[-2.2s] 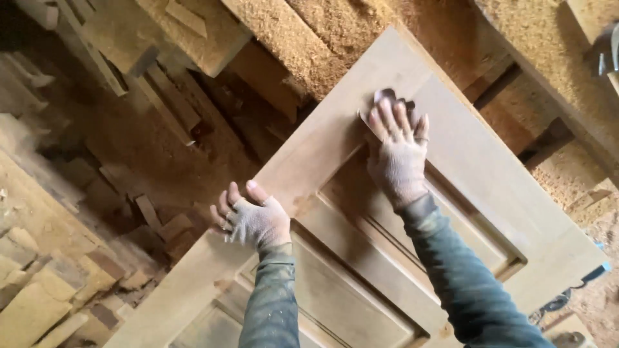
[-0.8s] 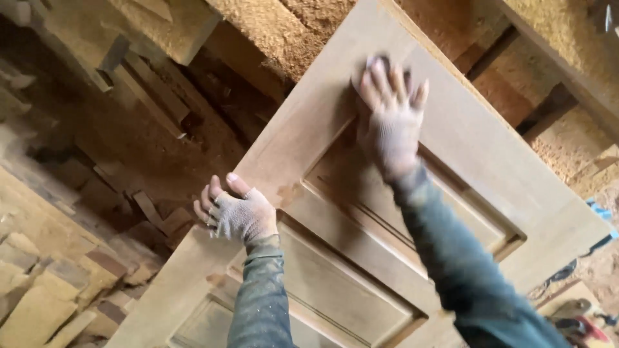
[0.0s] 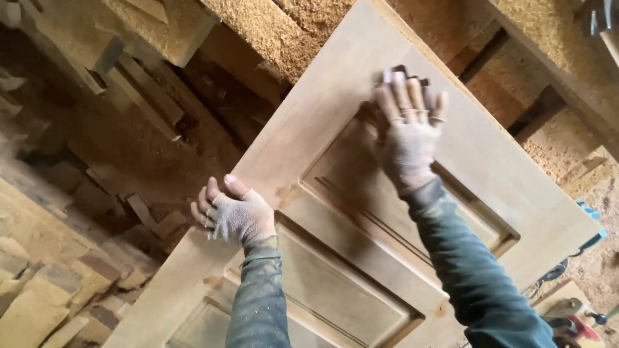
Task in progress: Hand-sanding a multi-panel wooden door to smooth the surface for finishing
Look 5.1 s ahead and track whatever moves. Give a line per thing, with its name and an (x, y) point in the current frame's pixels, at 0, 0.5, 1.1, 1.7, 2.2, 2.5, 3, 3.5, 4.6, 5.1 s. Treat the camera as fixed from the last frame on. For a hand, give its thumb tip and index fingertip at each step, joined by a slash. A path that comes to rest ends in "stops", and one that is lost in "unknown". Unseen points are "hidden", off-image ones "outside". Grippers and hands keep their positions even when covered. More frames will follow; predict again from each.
folded reddish-brown sandpaper: (402, 89) (382, 50) (389, 60) (374, 16) (308, 71) (270, 102) (298, 62) (167, 249) (356, 250) (335, 220)
left hand: (227, 177)/(213, 179) (225, 177)/(212, 180) (225, 178)/(211, 181) (225, 176)/(212, 178) (222, 176)/(203, 176) (218, 191)/(189, 185) (192, 219)/(166, 215) (103, 317)/(79, 324) (148, 271)/(130, 274) (147, 261)/(142, 264)
right hand: (381, 117)/(379, 87) (372, 96)/(361, 56) (379, 90)/(372, 52) (359, 67)/(352, 24) (344, 45)/(331, 23) (308, 101)/(301, 84) (288, 75)/(279, 57) (178, 268)/(155, 255) (353, 266)/(336, 256) (338, 245)/(315, 226)

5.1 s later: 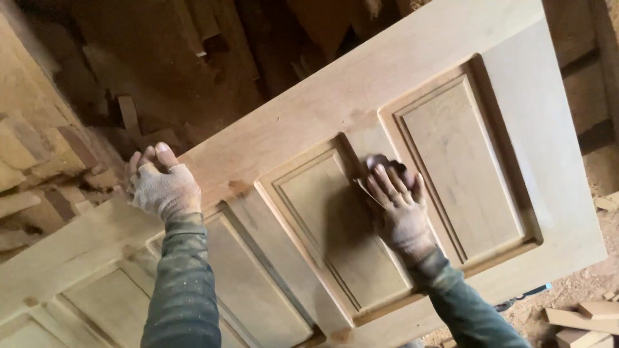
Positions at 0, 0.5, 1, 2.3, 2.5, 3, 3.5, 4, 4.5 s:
folded reddish-brown sandpaper: (383, 174) (386, 166) (382, 144) (369, 95) (385, 159) (385, 165) (386, 167) (378, 145) (380, 140)
left hand: (162, 145)/(150, 148) (163, 145)/(154, 147) (163, 147)/(156, 157) (161, 144)/(155, 157) (162, 142)/(155, 160) (161, 147)/(152, 160) (164, 144)/(156, 159) (165, 143)/(157, 160) (162, 144)/(155, 151)
right hand: (371, 201)/(363, 171) (366, 194)/(364, 165) (359, 177)/(362, 140) (346, 138)/(352, 105) (364, 179)/(363, 154) (367, 189)/(361, 164) (367, 193)/(361, 165) (357, 164)/(357, 141) (361, 166)/(357, 142)

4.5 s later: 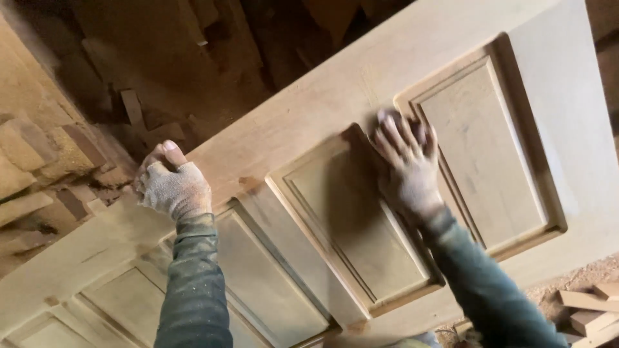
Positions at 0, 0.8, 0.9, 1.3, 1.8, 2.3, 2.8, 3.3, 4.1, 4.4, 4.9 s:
folded reddish-brown sandpaper: (397, 129) (374, 171) (358, 130) (353, 112) (375, 94) (366, 98) (338, 119) (375, 86) (345, 63) (371, 61) (242, 329)
left hand: (168, 145)/(162, 151) (376, 193)/(364, 193) (374, 154)/(371, 127) (368, 138)/(376, 114) (383, 125)/(387, 99) (377, 126)/(385, 99) (349, 145)/(357, 121) (390, 115)/(390, 86) (365, 92)/(363, 67) (383, 92)/(386, 63) (214, 324)/(232, 317)
right hand: (377, 156)/(372, 131) (437, 194)/(430, 174) (437, 181)/(454, 157) (410, 180)/(434, 156) (415, 179)/(432, 158) (418, 178)/(432, 157) (415, 179)/(432, 157) (421, 178)/(433, 157) (420, 179)/(431, 157) (423, 178)/(432, 156) (404, 221)/(418, 192)

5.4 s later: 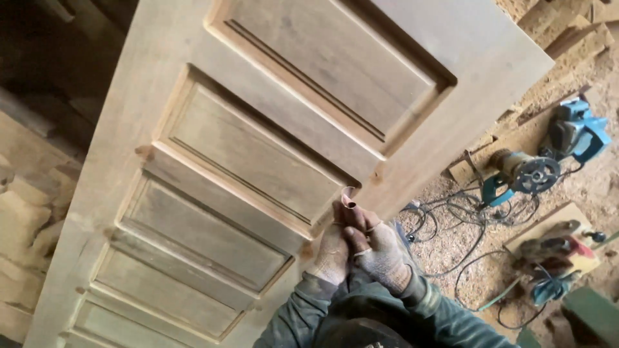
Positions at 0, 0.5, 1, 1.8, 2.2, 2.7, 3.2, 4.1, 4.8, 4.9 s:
folded reddish-brown sandpaper: (348, 200) (387, 183) (376, 185) (377, 175) (382, 169) (394, 148) (389, 168) (370, 194) (396, 134) (389, 148)
left hand: (319, 190)/(326, 200) (223, 114)/(187, 109) (220, 112)/(186, 108) (220, 112)/(186, 107) (223, 112)/(187, 108) (223, 115)/(189, 113) (221, 111)/(186, 107) stops
right hand: (349, 231)/(349, 209) (364, 197)/(378, 179) (361, 207)/(363, 182) (362, 192)/(365, 172) (365, 192)/(369, 167) (366, 174)/(380, 150) (371, 190)/(374, 165) (355, 198)/(361, 186) (389, 133)/(391, 114) (372, 153)/(378, 136)

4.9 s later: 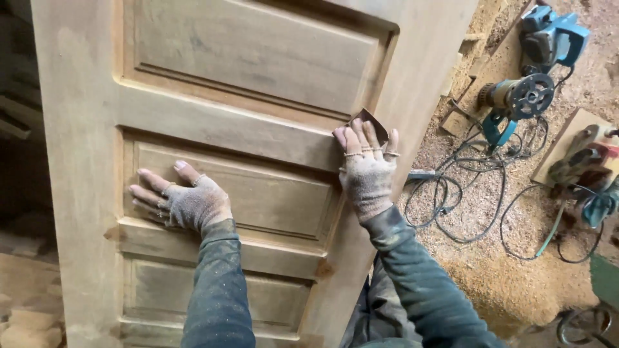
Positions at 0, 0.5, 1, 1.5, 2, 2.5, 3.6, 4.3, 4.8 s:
folded reddish-brown sandpaper: (363, 130) (367, 101) (380, 56) (320, 123) (226, 104) (168, 90) (180, 94) (325, 125) (403, 35)
left hand: (179, 165)/(140, 173) (177, 165)/(138, 173) (176, 166)/(138, 174) (179, 168)/(136, 176) (172, 162)/(128, 171) (166, 161)/(124, 169) (169, 164)/(126, 172) (172, 164)/(129, 171) (90, 154)/(48, 163)
right hand: (348, 143)/(345, 123) (358, 102)/(355, 85) (370, 83)/(367, 59) (304, 145)/(302, 135) (236, 141)/(216, 115) (203, 134)/(162, 100) (197, 128)/(174, 101) (328, 154)/(307, 131) (396, 62)/(389, 50)

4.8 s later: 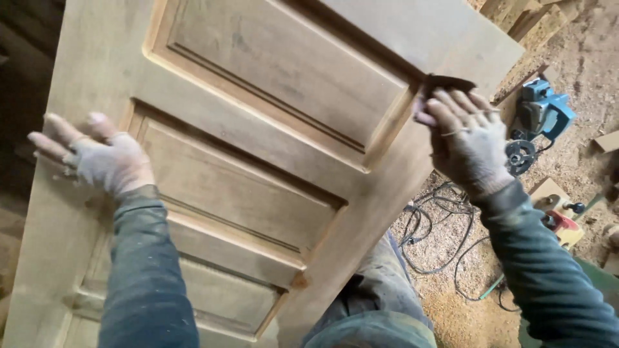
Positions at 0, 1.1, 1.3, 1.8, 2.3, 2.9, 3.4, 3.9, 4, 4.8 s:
folded reddish-brown sandpaper: (443, 97) (259, 93) (194, 17) (171, 44) outside outside (362, 29) (327, 5) (427, 78) outside
left hand: (101, 117)/(54, 115) (90, 114)/(37, 114) (84, 111)/(26, 109) (86, 112)/(30, 111) (86, 110)/(29, 111) (82, 111)/(35, 115) (81, 111)/(32, 112) (87, 117)/(36, 117) (87, 115)/(38, 116) (195, 61)/(138, 47)
right hand: (429, 118)/(426, 105) (231, 118)/(236, 105) (205, 70)/(175, 18) (183, 72)/(165, 34) (218, 4)/outside outside (343, 54)/(339, 40) (316, 37)/(308, 24) (427, 101)/(405, 81) (435, 4)/outside

